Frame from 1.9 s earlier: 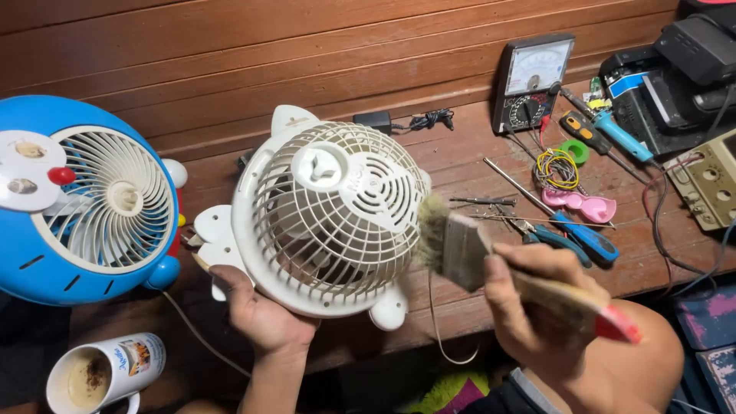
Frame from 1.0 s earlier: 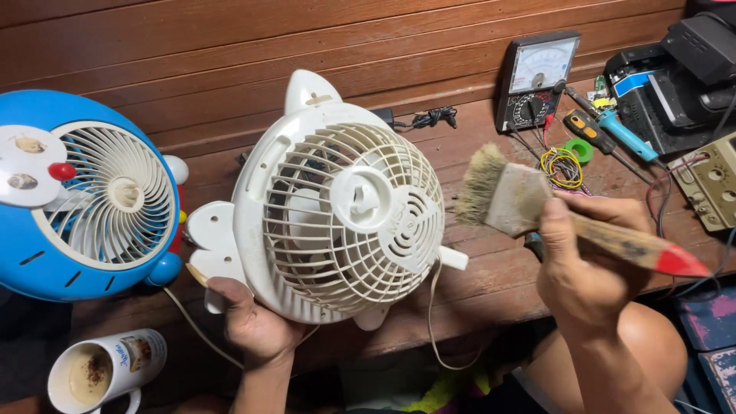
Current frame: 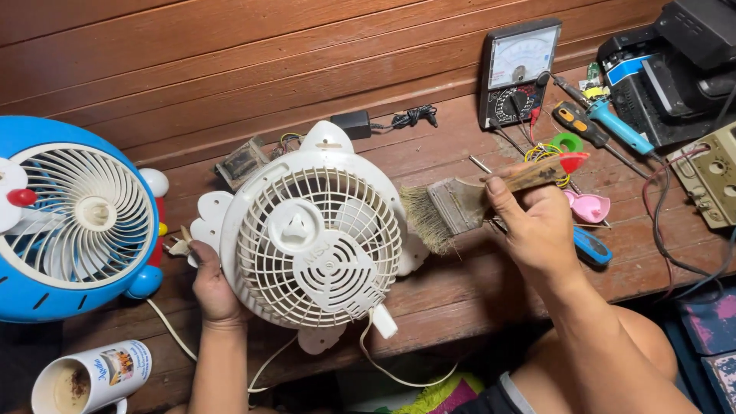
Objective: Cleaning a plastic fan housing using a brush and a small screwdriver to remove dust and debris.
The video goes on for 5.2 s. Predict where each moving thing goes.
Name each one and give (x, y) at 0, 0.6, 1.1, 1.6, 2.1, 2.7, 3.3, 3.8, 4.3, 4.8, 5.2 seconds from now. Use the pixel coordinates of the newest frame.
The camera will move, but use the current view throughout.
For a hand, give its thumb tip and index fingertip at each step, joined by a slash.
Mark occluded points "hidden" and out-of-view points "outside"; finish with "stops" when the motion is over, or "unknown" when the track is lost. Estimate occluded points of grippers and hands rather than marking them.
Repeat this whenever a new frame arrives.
white plastic fan: (313, 239) (313, 235) (322, 239) (318, 240) (319, 283) (352, 297) (364, 294) (372, 290) (367, 287) (369, 294) (397, 288)
paintbrush with red-tipped wooden handle: (488, 193) (450, 207) (490, 217) (570, 165) (605, 162) (441, 133) (359, 151) (364, 143) stops
left hand: (190, 229)/(226, 203) (212, 216)/(240, 197) (219, 235)/(223, 207) (203, 237)/(226, 210) (200, 245)/(241, 223) (262, 239)/(299, 238) (277, 235)/(287, 239) (281, 233)/(296, 228) (305, 239)/(306, 217) (317, 268)/(316, 222) (341, 252)/(334, 216)
right hand: (501, 177)/(494, 176) (439, 200)/(447, 194) (472, 203)/(490, 197) (594, 147)/(577, 151) (619, 124)/(617, 135) (418, 157)/(412, 139) (361, 148)/(346, 139) (379, 183)/(379, 169) (386, 180)/(387, 170) (402, 191)/(406, 187) (348, 230)/(349, 224)

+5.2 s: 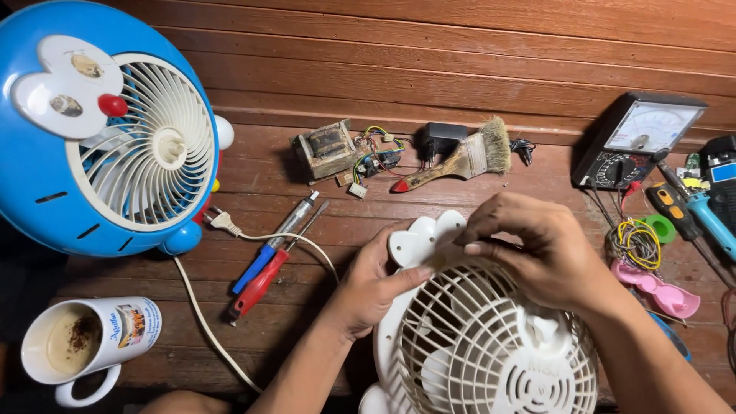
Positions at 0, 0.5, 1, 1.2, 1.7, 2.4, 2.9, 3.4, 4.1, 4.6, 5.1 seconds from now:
white plastic fan: (485, 329) (480, 326) (482, 326) (482, 326) (482, 321) (457, 307) (441, 302) (444, 302) (459, 308) (468, 312) (484, 316)
small metal screwdriver: (548, 254) (548, 254) (548, 254) (548, 254) (548, 254) (548, 254) (548, 254) (548, 254) (581, 241) (558, 198) (451, 196)
left hand: (430, 271)/(422, 227) (432, 253)/(421, 226) (437, 252)/(426, 225) (435, 251)/(426, 224) (432, 252)/(420, 222) (401, 238)/(399, 207) (383, 237)/(384, 208) (385, 237)/(385, 209) (401, 238)/(397, 212) (415, 241)/(407, 221) (430, 245)/(426, 218)
right hand: (466, 252)/(463, 245) (431, 233)/(430, 213) (431, 240)/(428, 214) (428, 244)/(425, 206) (451, 190)/(456, 163) (634, 281)/(643, 272) (647, 299)/(661, 286) (544, 255)/(566, 244) (580, 247)/(597, 244) (553, 203)/(557, 193) (453, 206)/(465, 170)

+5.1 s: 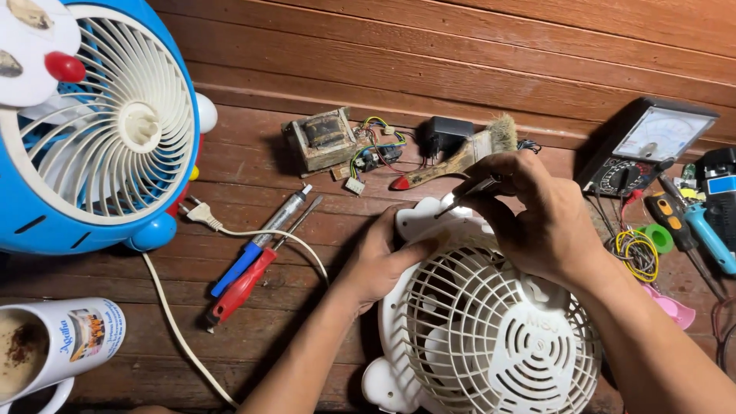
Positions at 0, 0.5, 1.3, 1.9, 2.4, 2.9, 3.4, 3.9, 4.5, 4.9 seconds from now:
small metal screwdriver: (469, 193) (482, 179) (482, 222) (474, 200) (461, 210) (462, 208) (449, 207) (442, 205) (448, 212) (455, 213)
left hand: (434, 245)/(429, 215) (432, 240)/(424, 214) (423, 224)/(424, 220) (367, 191)/(362, 177) (407, 222)/(400, 216) (398, 230)/(403, 214) (414, 222)/(406, 220) (418, 224)/(422, 224) (415, 224)/(410, 213) (415, 227)/(410, 213)
right hand: (466, 204)/(484, 165) (475, 187)/(491, 163) (465, 224)/(469, 206) (467, 203)/(466, 194) (477, 218)/(470, 199) (475, 217)/(470, 196) (445, 211)/(473, 196) (437, 209)/(448, 182) (465, 198)/(463, 197) (460, 205)/(454, 193)

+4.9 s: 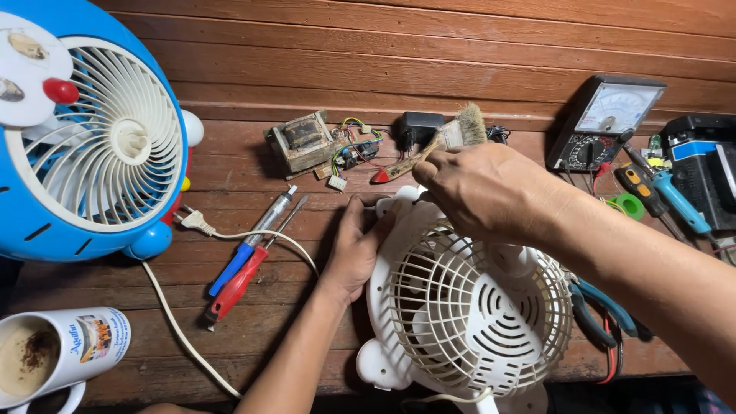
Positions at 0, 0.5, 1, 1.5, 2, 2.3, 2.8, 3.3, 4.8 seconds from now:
white plastic fan: (468, 305) (469, 304) (471, 305) (469, 304) (470, 305) (470, 304) (469, 305) (450, 275) (420, 259)
small metal screwdriver: (421, 191) (420, 192) (419, 188) (413, 190) (411, 191) (412, 192) (416, 192) (671, 205) (489, 167)
left hand: (397, 215)/(392, 203) (397, 212)/(393, 202) (396, 211)/(393, 202) (405, 212)/(399, 200) (403, 213)/(398, 201) (402, 214)/(398, 200) (399, 211)/(395, 201) (350, 211)/(342, 212) (301, 246)/(293, 237)
right hand: (431, 186)/(426, 178) (435, 190)/(417, 174) (433, 190)/(437, 181) (420, 191)/(448, 195) (421, 188)/(451, 195) (421, 188)/(452, 197) (428, 178)/(452, 192) (650, 200)/(643, 187) (477, 173)/(486, 170)

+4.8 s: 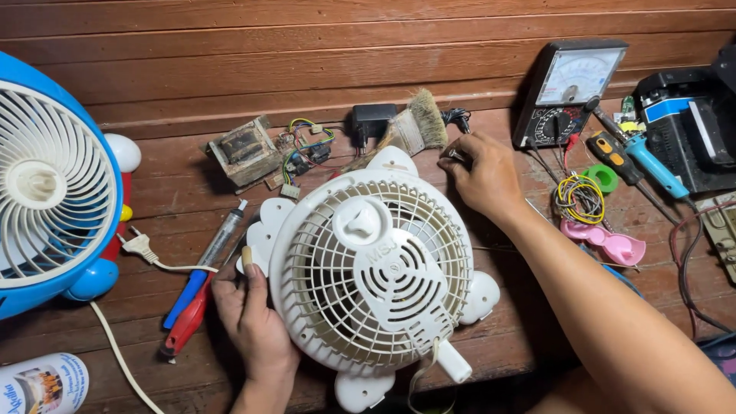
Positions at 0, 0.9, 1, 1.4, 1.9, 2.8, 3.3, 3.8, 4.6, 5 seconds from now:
white plastic fan: (370, 270) (369, 280) (369, 279) (367, 290) (371, 293) (385, 296) (390, 291) (406, 296) (371, 228) (364, 225)
small metal screwdriver: (452, 154) (522, 217) (530, 229) (551, 248) (539, 241) (539, 218) (541, 211) (555, 210) (593, 215) (599, 235)
left hand: (250, 268)/(243, 257) (248, 249)/(247, 231) (246, 250)/(246, 232) (243, 253)/(230, 240) (240, 255)/(234, 236) (243, 267)/(240, 244) (252, 266)/(250, 241) (264, 268)/(274, 250) (236, 232)/(238, 212) (232, 237)/(243, 221)
right hand: (441, 162)/(450, 157) (499, 228)/(499, 236) (504, 239)/(503, 246) (527, 254)/(521, 252) (514, 246)/(511, 251) (515, 221)/(511, 221) (516, 212)/(511, 213) (533, 212)/(528, 210) (561, 206)/(559, 212) (564, 227)/(560, 228)

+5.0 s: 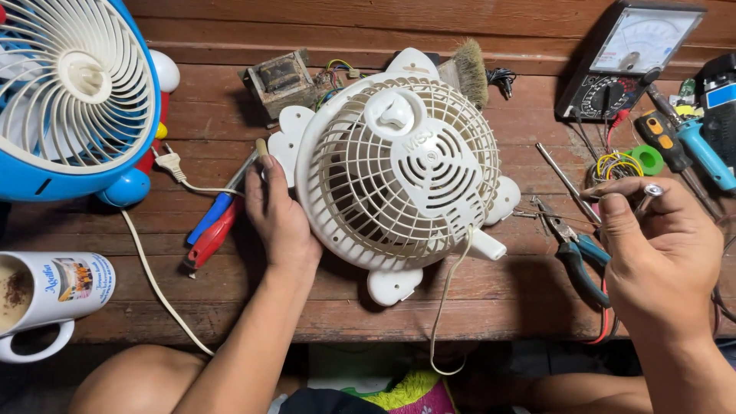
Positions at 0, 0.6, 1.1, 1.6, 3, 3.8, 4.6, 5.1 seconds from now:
white plastic fan: (396, 170) (398, 192) (390, 244) stops
small metal screwdriver: (646, 201) (603, 179) (515, 163) (542, 172) (529, 240) (508, 239) stops
left hand: (264, 161)/(276, 149) (266, 166)/(265, 144) (280, 162)/(291, 158) (280, 168)/(288, 161) (294, 180)/(284, 168) stops
right hand: (608, 191)/(603, 191) (573, 182)/(572, 187) (507, 176)/(513, 167) (531, 175)/(524, 169) (512, 246)/(553, 255) (523, 245)/(540, 245) (541, 236)/(546, 252) (548, 252)/(544, 258)

